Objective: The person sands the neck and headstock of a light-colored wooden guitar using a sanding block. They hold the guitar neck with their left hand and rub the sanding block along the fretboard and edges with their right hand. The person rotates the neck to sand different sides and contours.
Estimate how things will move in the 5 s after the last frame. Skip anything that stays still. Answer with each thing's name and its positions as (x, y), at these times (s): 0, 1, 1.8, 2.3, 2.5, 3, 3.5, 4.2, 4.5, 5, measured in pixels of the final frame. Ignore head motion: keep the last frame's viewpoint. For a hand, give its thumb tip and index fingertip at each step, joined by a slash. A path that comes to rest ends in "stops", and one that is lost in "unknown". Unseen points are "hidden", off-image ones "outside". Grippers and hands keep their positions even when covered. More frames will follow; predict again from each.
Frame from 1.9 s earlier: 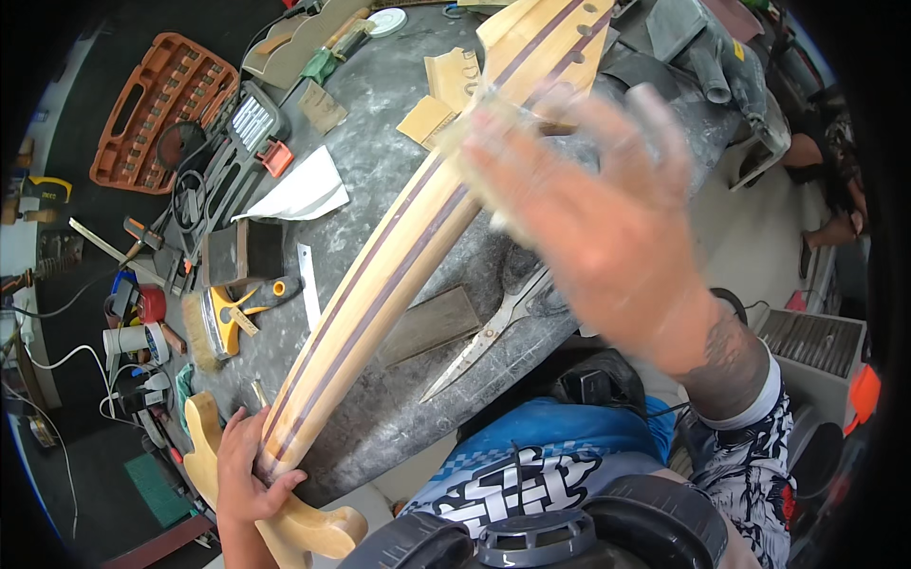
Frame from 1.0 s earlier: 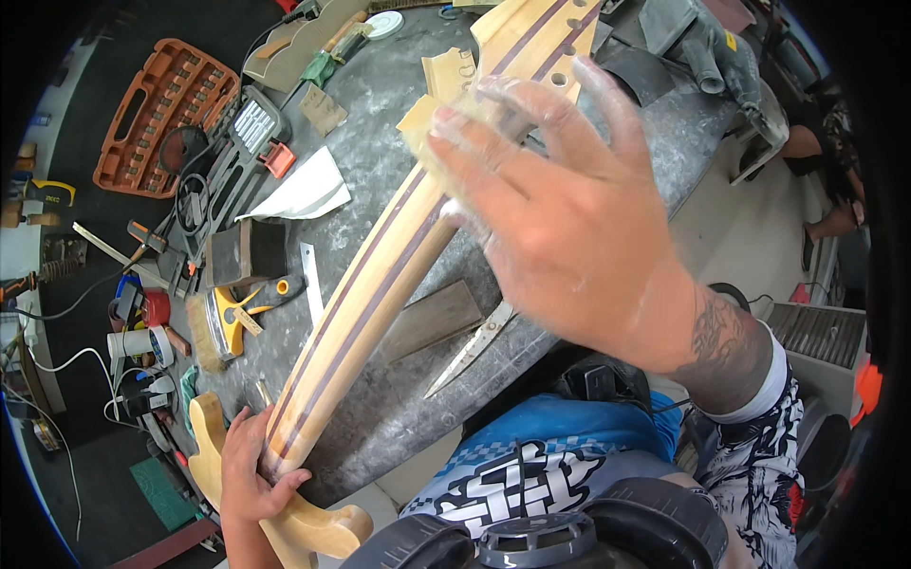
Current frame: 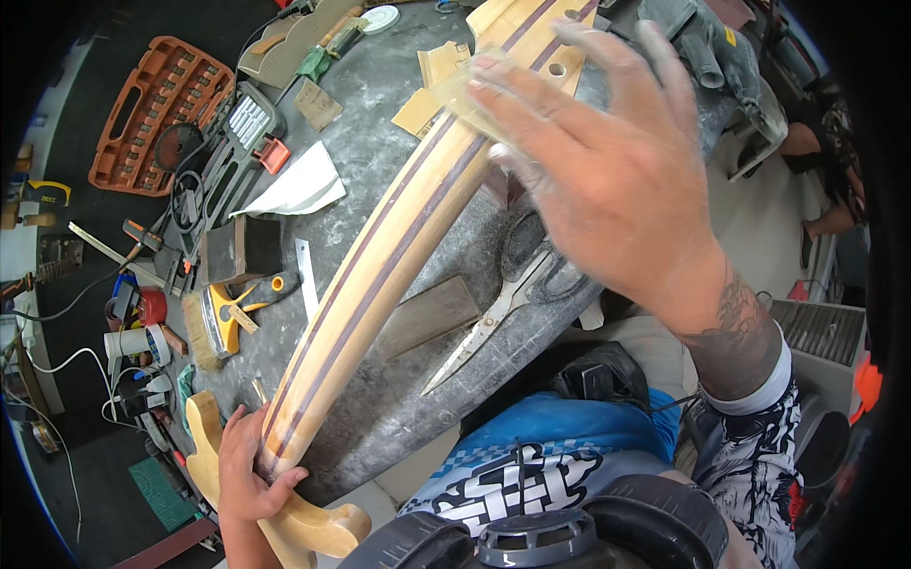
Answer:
light wooden guitar with striped neck: (373, 276) (367, 263) (403, 241) (411, 257) (414, 259) (414, 265) (413, 267) (412, 270) (410, 266) (404, 268)
folded tan sandpaper pad: (475, 100) (526, 151) (603, 44) (578, 50) (573, 29) (527, 76) (547, 113) (552, 132) (570, 63) (549, 121)
right hand: (520, 171)/(477, 111) (594, 167)/(542, 126) (654, 68)/(557, 8) (638, 71)/(521, 28) (639, 38)/outside (615, 79)/(497, 54) (614, 78)/(489, 53) (619, 115)/(499, 77) (631, 82)/(507, 35) (618, 121)/(499, 94)

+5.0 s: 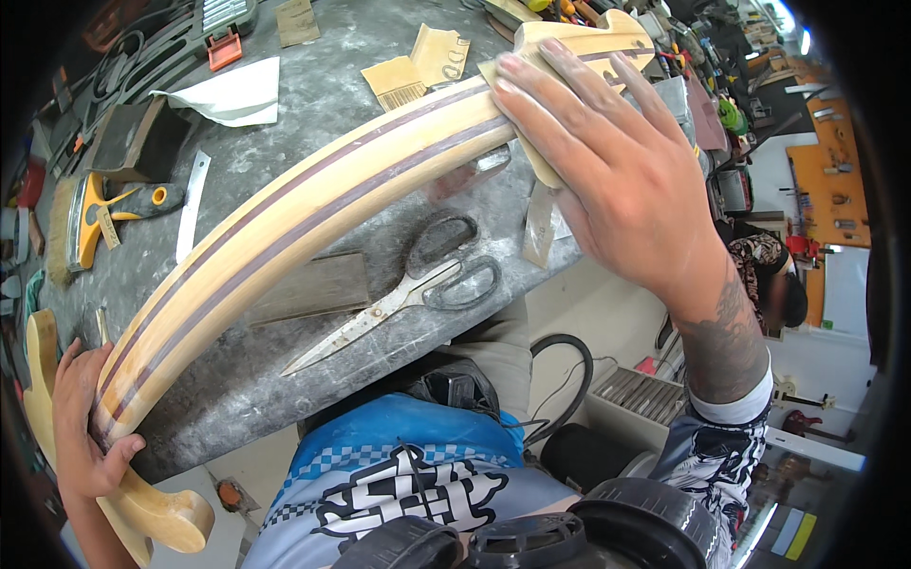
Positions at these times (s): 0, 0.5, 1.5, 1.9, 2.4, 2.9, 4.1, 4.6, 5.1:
light wooden guitar with striped neck: (285, 223) (289, 224) (303, 211) (313, 229) (287, 224) (290, 219) (291, 202) stops
folded tan sandpaper pad: (530, 134) (536, 124) (581, 113) (650, 193) (461, 187) (434, 187) (451, 184) (476, 167) (458, 193)
left hand: (139, 443)/(96, 349) (140, 444)/(99, 350) (528, 305)/(551, 136) (266, 336)/(369, 149) (246, 335)/(239, 184) (246, 363)/(225, 197) (237, 364)/(216, 197) (216, 346)/(210, 192) (221, 351)/(215, 193)
right hand: (585, 163)/(506, 89) (596, 149)/(519, 81) (610, 135)/(576, 54) (645, 200)/(652, 139) (488, 216)/(475, 135) (441, 215)/(464, 129) (451, 231)/(472, 136) (494, 206)/(499, 132) (474, 206)/(469, 146)

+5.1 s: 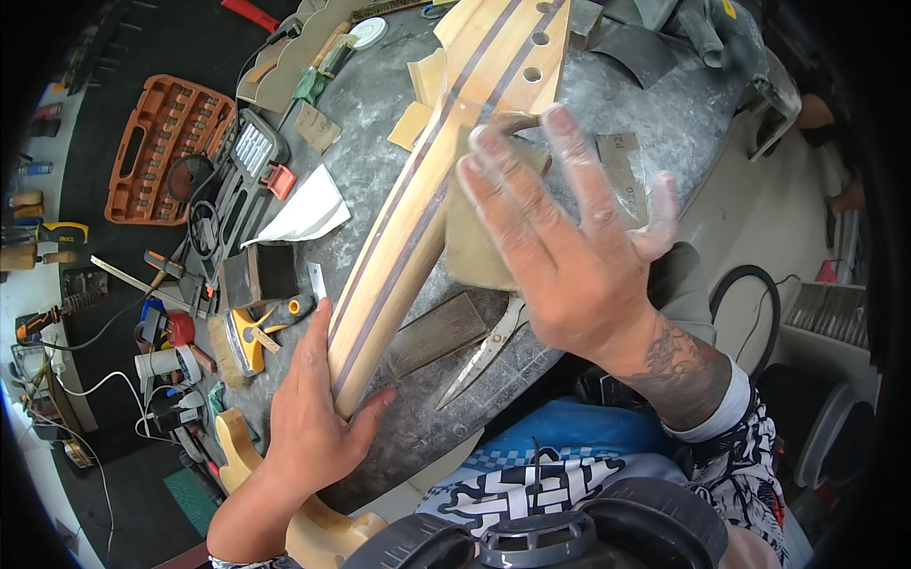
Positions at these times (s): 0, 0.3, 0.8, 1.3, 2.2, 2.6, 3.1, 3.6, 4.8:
light wooden guitar with striped neck: (386, 275) (385, 275) (388, 279) (393, 290) (394, 296) (393, 304) (405, 308) (415, 312) (435, 334)
folded tan sandpaper pad: (487, 219) (581, 191) (504, 174) (598, 154) (611, 154) (517, 138) (500, 189) (475, 196) (513, 171)
left hand: (376, 399)/(318, 299) (379, 402)/(319, 301) (384, 401)/(323, 299) (385, 406)/(327, 303) (387, 407)/(330, 302) (387, 409)/(331, 303) (382, 401)/(336, 297) (383, 405)/(336, 299) (413, 418)/(355, 316)
right hand: (506, 224)/(475, 170) (600, 189)/(590, 123) (523, 179)/(478, 143) (601, 153)/(557, 124) (607, 156)/(567, 125) (538, 134)/(460, 94) (539, 183)/(453, 125) (483, 213)/(458, 133) (566, 171)/(488, 118)

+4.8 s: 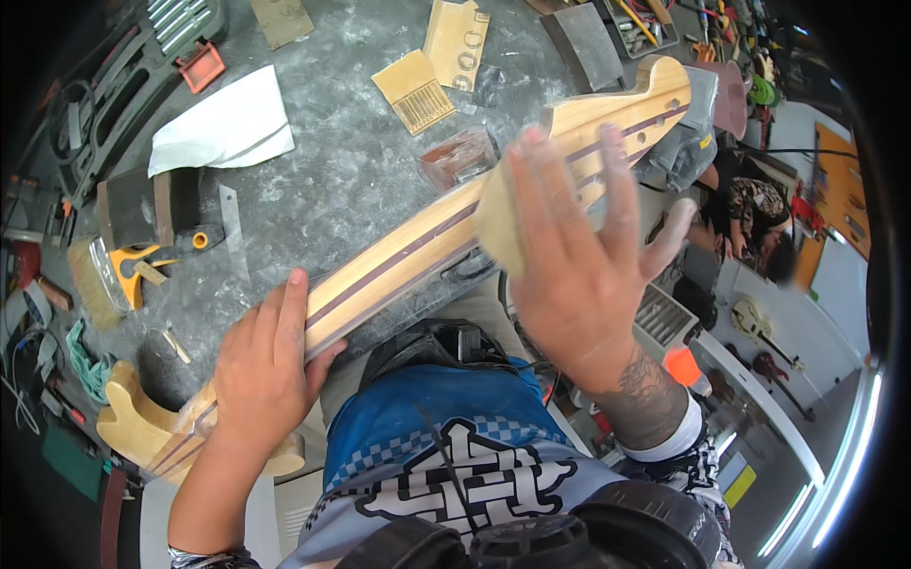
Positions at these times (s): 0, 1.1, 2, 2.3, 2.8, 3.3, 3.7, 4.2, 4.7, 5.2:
folded tan sandpaper pad: (504, 213) (536, 210) (510, 250) (642, 146) (502, 243) (500, 240) (485, 231) (444, 270) (466, 243) (489, 209)
right hand: (536, 233)/(512, 163) (582, 211)/(550, 139) (563, 233)/(521, 175) (653, 129)/(624, 61) (546, 237)/(513, 187) (555, 239)/(505, 181) (545, 235)/(501, 176) (506, 277)/(466, 215) (526, 248)/(500, 185) (542, 233)/(521, 163)

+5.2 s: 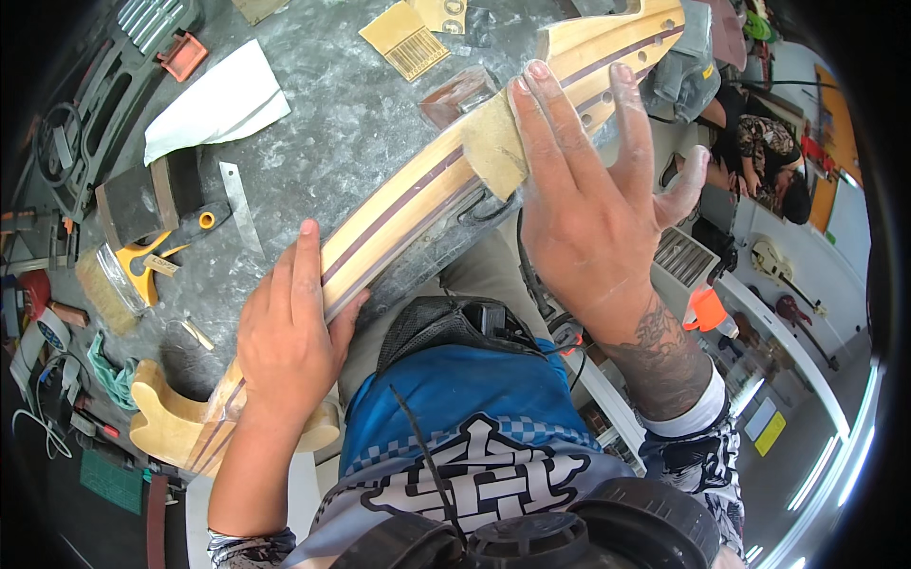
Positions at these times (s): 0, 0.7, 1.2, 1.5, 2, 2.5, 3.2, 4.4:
light wooden guitar with striped neck: (366, 242) (359, 242) (352, 249) (350, 248) (350, 253) (356, 261) (363, 259) (352, 244)
folded tan sandpaper pad: (498, 145) (498, 131) (493, 139) (493, 130) (505, 165) (479, 215) (569, 142) (653, 0)
left hand: (350, 296)/(305, 217) (348, 299)/(302, 218) (344, 298)/(300, 221) (345, 296)/(297, 220) (344, 298)/(298, 219) (350, 303)/(303, 221) (357, 303)/(303, 222) (527, 223)/(420, 221)
right hand: (555, 164)/(524, 96) (529, 177)/(510, 94) (530, 169)/(507, 93) (530, 178)/(507, 92) (518, 166)/(513, 106) (546, 202)/(501, 142) (634, 145)/(594, 73) outside

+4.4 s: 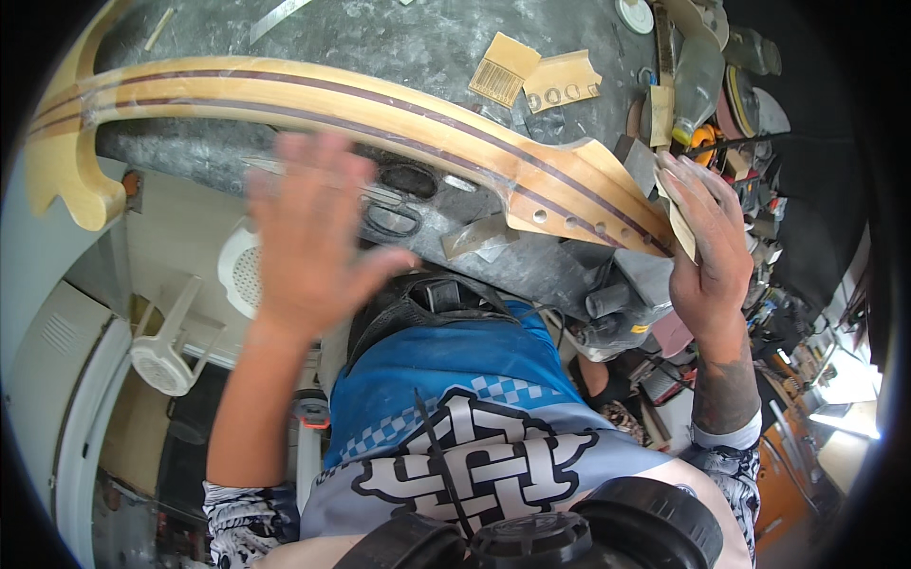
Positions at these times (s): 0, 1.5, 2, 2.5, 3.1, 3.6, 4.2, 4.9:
light wooden guitar with striped neck: (306, 100) (331, 109) (333, 112) (331, 114) (337, 114) (330, 105) (322, 101) (314, 98)
folded tan sandpaper pad: (678, 216) (530, 196) (586, 200) (580, 196) (657, 125) (601, 197) (497, 207) (480, 193)
left hand: (408, 254)/(358, 145) (240, 117)/(161, 95) (237, 121)/(159, 101) (238, 119)/(158, 99) (236, 117)/(159, 99) (240, 115)/(161, 96) stops
right hand: (688, 225)/(664, 169) (589, 193)/(520, 146) (634, 194)/(554, 150) (622, 185)/(551, 141) (655, 140)/(640, 111) (622, 201)/(569, 156) (568, 208)/(506, 163) (564, 203)/(491, 149)

